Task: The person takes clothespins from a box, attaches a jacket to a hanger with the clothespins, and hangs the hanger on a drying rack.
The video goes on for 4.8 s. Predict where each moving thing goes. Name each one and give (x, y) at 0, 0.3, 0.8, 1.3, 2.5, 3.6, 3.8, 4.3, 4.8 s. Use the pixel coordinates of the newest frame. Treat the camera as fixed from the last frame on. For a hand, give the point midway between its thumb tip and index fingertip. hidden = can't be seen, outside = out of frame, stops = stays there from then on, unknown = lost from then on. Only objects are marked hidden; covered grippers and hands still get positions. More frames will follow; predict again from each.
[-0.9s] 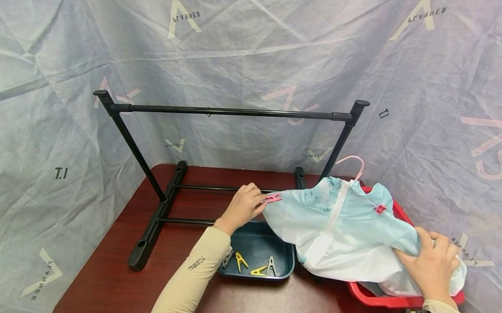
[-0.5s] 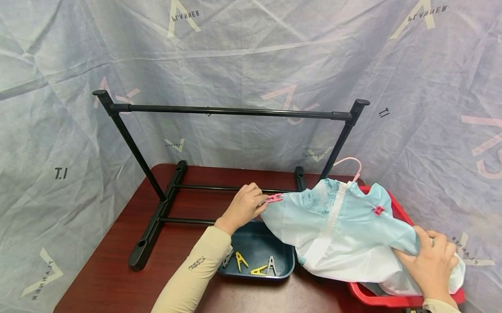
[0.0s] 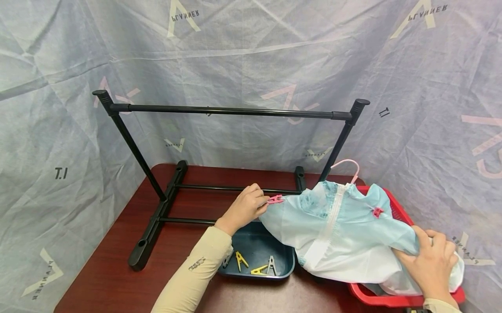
left hand: (270, 202) (271, 204) (271, 206) (271, 207) (273, 205) (278, 212) (279, 212) (282, 213) (284, 216)

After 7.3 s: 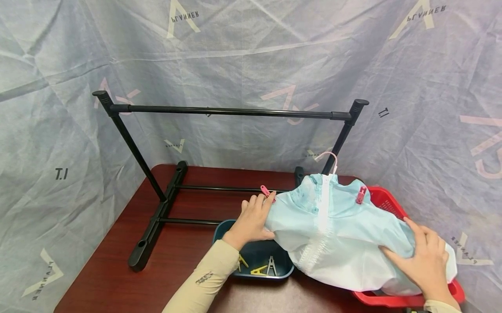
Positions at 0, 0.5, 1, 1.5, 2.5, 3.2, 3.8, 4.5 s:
light blue jacket on pink hanger: (345, 235) (340, 233) (335, 231) (330, 228) (321, 223) (314, 218) (308, 216) (301, 216)
pink clothespin: (267, 191) (260, 190) (254, 190) (247, 192) (236, 191) (227, 190) (220, 191) (211, 194)
left hand: (275, 214) (270, 212) (264, 211) (258, 212) (247, 209) (240, 208) (233, 208) (226, 210)

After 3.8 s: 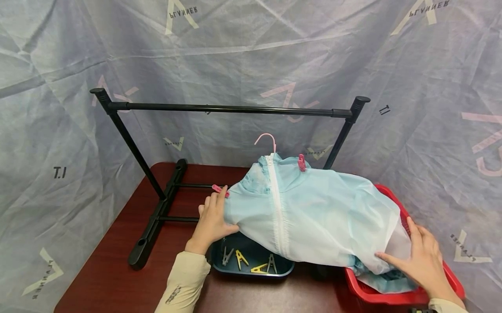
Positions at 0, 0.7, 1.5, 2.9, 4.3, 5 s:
light blue jacket on pink hanger: (308, 215) (301, 214) (296, 215) (288, 217) (285, 222) (285, 224)
pink clothespin: (220, 190) (211, 192) (206, 198) (203, 203) (203, 209) (203, 212)
left hand: (233, 207) (226, 209) (221, 212) (218, 217) (217, 223) (217, 226)
right hand: (397, 235) (390, 236) (379, 238) (362, 249) (361, 257) (356, 256)

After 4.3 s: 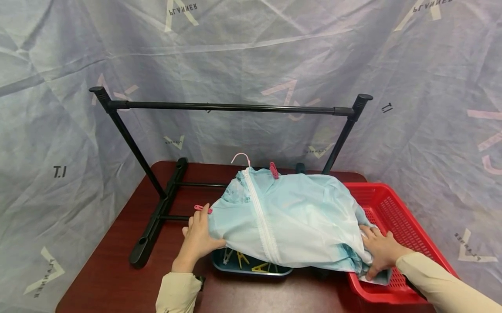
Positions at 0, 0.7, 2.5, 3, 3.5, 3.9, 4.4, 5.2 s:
pink clothespin: (203, 209) (203, 211) (205, 215) (205, 216) (205, 217) (204, 216) (202, 216) (192, 213)
left hand: (217, 223) (217, 225) (219, 229) (219, 230) (219, 231) (218, 231) (216, 229) (207, 225)

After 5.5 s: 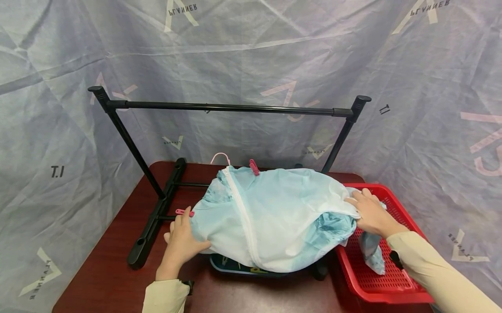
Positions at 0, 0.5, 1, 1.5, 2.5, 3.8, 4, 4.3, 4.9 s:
light blue jacket on pink hanger: (269, 218) (257, 211) (246, 207) (234, 202) (212, 192) (201, 198) (202, 201) (204, 203) (211, 206)
pink clothespin: (184, 212) (174, 210) (162, 210) (149, 208) (129, 207) (118, 210) (122, 211) (126, 210) (135, 209)
left hand: (199, 224) (190, 221) (179, 220) (168, 218) (150, 215) (143, 219) (145, 220) (149, 220) (156, 222)
right hand: (343, 211) (331, 203) (317, 197) (303, 190) (273, 180) (255, 192) (256, 198) (255, 205) (259, 214)

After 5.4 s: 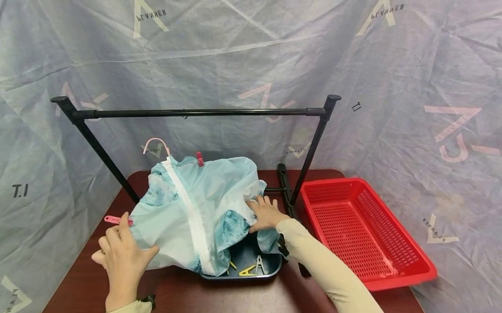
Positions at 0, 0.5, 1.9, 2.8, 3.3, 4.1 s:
light blue jacket on pink hanger: (199, 214) (203, 216) (212, 217) (216, 218) stops
pink clothespin: (118, 221) (120, 219) (128, 216) (134, 213) (136, 211) (139, 209)
left hand: (140, 233) (143, 233) (149, 231) (153, 230) (154, 230) (157, 228)
right hand: (247, 217) (250, 216) (267, 198) (270, 190) (269, 192) (271, 196)

